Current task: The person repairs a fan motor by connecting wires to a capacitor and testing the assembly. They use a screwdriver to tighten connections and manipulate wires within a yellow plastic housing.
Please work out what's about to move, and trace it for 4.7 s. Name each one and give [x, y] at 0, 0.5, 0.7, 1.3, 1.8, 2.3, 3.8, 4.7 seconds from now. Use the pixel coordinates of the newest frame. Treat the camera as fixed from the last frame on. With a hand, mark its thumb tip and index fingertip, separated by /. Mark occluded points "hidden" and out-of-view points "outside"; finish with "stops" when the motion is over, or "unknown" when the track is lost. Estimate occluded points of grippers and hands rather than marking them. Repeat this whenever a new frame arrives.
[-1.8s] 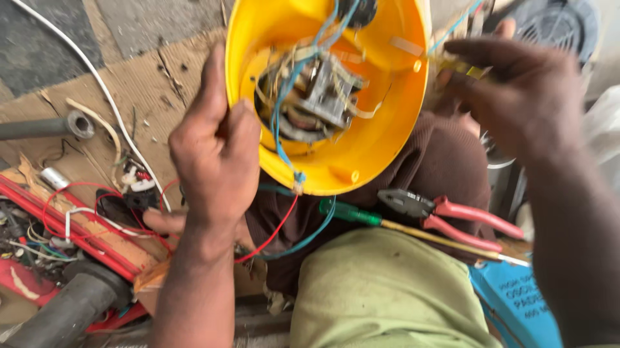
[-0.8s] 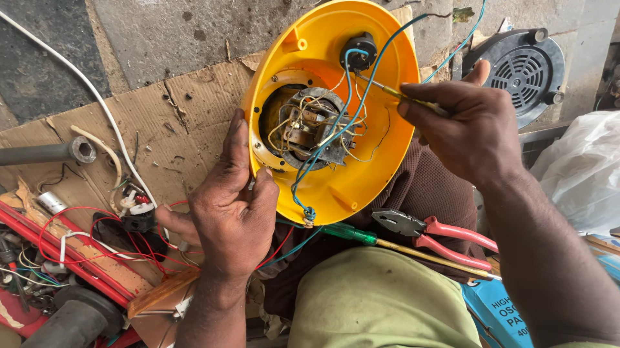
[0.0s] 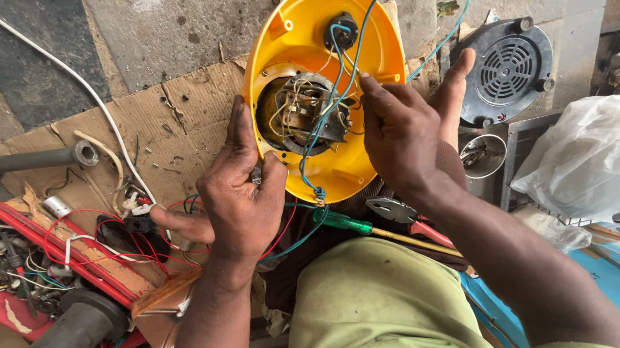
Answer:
yellow plastic motor housing with wires: [325, 95] [326, 97] [325, 94] [326, 95] [330, 95] [328, 95] [313, 94] [300, 97]
small yellow-handled screwdriver: [360, 75] [372, 81] [385, 82] [379, 74] [397, 53] [372, 70] [423, 59] [365, 36]
left hand: [267, 153]/[245, 106] [266, 150]/[243, 105] [266, 147]/[241, 101] [265, 150]/[240, 104] [265, 151]/[243, 99] [264, 151]/[240, 101] [257, 151]/[224, 107] [251, 155]/[215, 113]
right hand: [366, 104]/[361, 82] [383, 91]/[377, 78] [394, 91]/[388, 78] [397, 74]/[386, 70] [404, 44]/[399, 55] [371, 91]/[372, 73] [400, 68]/[416, 46] [332, 45]/[335, 44]

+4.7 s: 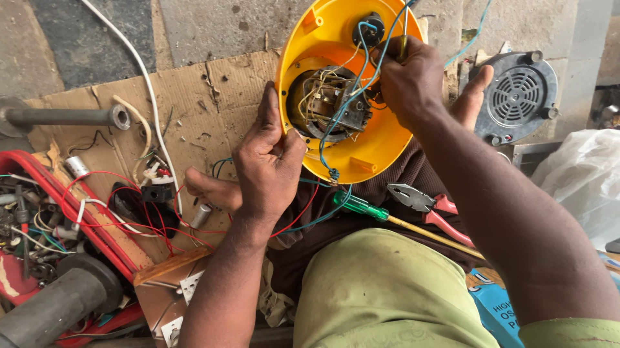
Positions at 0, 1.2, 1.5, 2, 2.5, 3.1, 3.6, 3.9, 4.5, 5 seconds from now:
yellow plastic motor housing with wires: [349, 85] [351, 91] [351, 95] [350, 91] [354, 93] [345, 97] [312, 106] [318, 104] [296, 109] [285, 108]
small yellow-handled screwdriver: [403, 48] [407, 57] [386, 57] [394, 75] [405, 71] [383, 56] [368, 45] [374, 37] [350, 43] [329, 48]
left hand: [294, 132]/[272, 88] [295, 135]/[274, 89] [295, 139]/[275, 91] [295, 137]/[273, 92] [295, 137]/[273, 95] [290, 145]/[270, 106] [247, 144]/[232, 117] [272, 119]/[260, 88] [239, 138]/[221, 103] [310, 89]/[304, 76]
right hand: [373, 52]/[374, 52] [373, 50]/[373, 65] [368, 75]/[374, 69] [381, 61]/[376, 66] [378, 61]/[375, 64] [363, 73]/[371, 67] [346, 54]/[344, 55] [357, 47]/[351, 38] [331, 58]/[332, 56] [325, 64]/[335, 65]

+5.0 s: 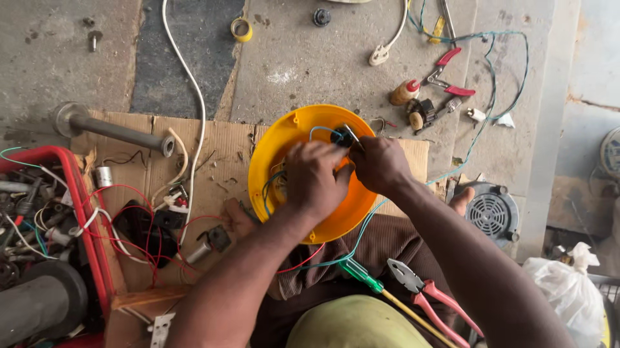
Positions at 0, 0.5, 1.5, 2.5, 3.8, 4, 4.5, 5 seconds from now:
small yellow-handled screwdriver: [358, 142] [352, 139] [399, 175] [389, 166] [387, 166] [387, 166] [383, 161] [385, 161]
left hand: [345, 164]/[343, 154] [333, 172]/[331, 173] [336, 173]/[341, 160] [338, 179]/[342, 165] [340, 187]/[334, 179] [345, 185]/[336, 179] [350, 182]/[346, 174] [259, 160]/[258, 136]
right hand: [353, 152]/[359, 155] [346, 147]/[349, 143] [377, 168]/[376, 160] [377, 165]/[368, 159] [371, 165]/[364, 160] [375, 165]/[367, 161] [376, 163]/[369, 160] [376, 161]/[367, 156]

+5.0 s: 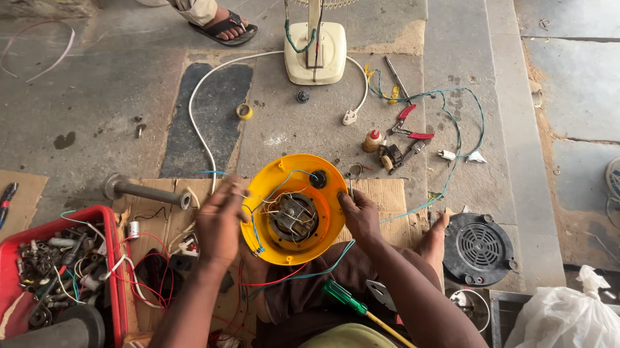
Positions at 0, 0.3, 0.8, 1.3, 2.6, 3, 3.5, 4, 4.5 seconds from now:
small yellow-handled screwdriver: [351, 193] [348, 194] [348, 198] [349, 207] stops
left hand: [237, 192]/[238, 178] [174, 188]/[175, 184] [188, 204]/[184, 191] [315, 209]/[312, 198] [305, 188]/[305, 181] [306, 182]/[305, 182] [308, 181]/[304, 183] [297, 188]/[297, 183] [297, 185]/[296, 184]
right hand: [341, 194]/[337, 193] [339, 196]/[334, 197] [338, 198]/[333, 199] [336, 205]/[331, 204] stops

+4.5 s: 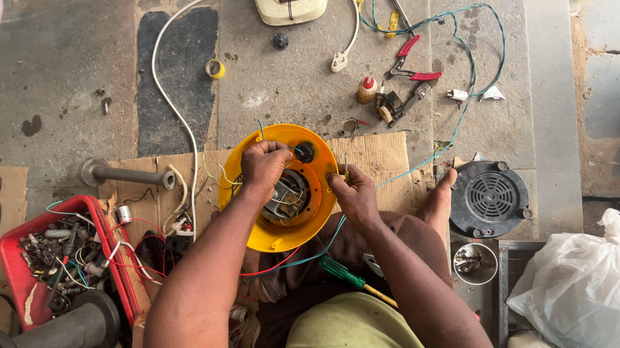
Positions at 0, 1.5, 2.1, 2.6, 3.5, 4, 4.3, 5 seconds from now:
small yellow-handled screwdriver: [347, 177] [348, 174] [347, 174] [347, 173] [316, 180] [332, 158] [298, 116] [352, 155]
left hand: [289, 154]/[288, 151] [299, 165]/[294, 157] [287, 157]/[283, 156] [292, 163]/[291, 163] [294, 157]/[293, 151] [293, 161]/[294, 160] [298, 171]/[296, 171] [296, 175]/[300, 169]
right hand: [330, 176]/[329, 170] [332, 175]/[330, 168] [332, 176]/[329, 168] [331, 174]/[328, 168] [297, 178]/[292, 167] [306, 154]/[306, 153] [279, 135]/[279, 131] [329, 155]/[330, 151]

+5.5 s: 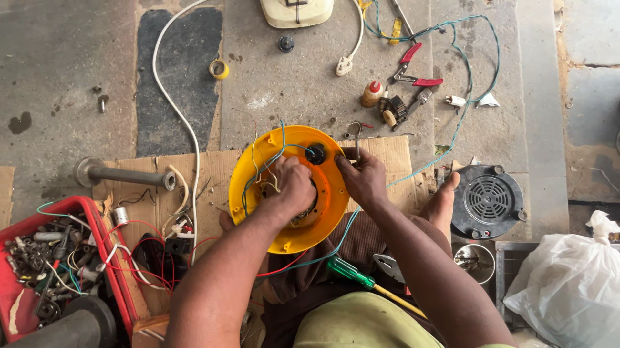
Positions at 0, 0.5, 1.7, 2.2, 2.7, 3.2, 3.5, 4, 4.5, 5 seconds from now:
yellow plastic motor housing with wires: [290, 189] [288, 190] [290, 187] [290, 184] [292, 186] [340, 191] [280, 188] [278, 179] [279, 180] [284, 186]
small yellow-handled screwdriver: [357, 159] [355, 158] [354, 157] [354, 151] [357, 156] [354, 164] [352, 168] [349, 177] [349, 180] [348, 175]
left hand: [302, 184]/[308, 178] [305, 181]/[305, 181] [300, 181]/[299, 177] [299, 163]/[299, 168] [294, 167]/[295, 168] [350, 183]/[345, 182] [285, 177]/[285, 175] [281, 171]/[277, 174] [276, 169]/[272, 171] [276, 177]/[271, 179]
right hand: [340, 157]/[340, 153] [338, 156]/[339, 152] [339, 155]/[339, 151] [341, 154]/[340, 149] [341, 156]/[342, 151] [365, 183]/[390, 165] [316, 175]/[324, 151] [305, 175]/[316, 151] [298, 182]/[316, 155] [302, 180]/[321, 157]

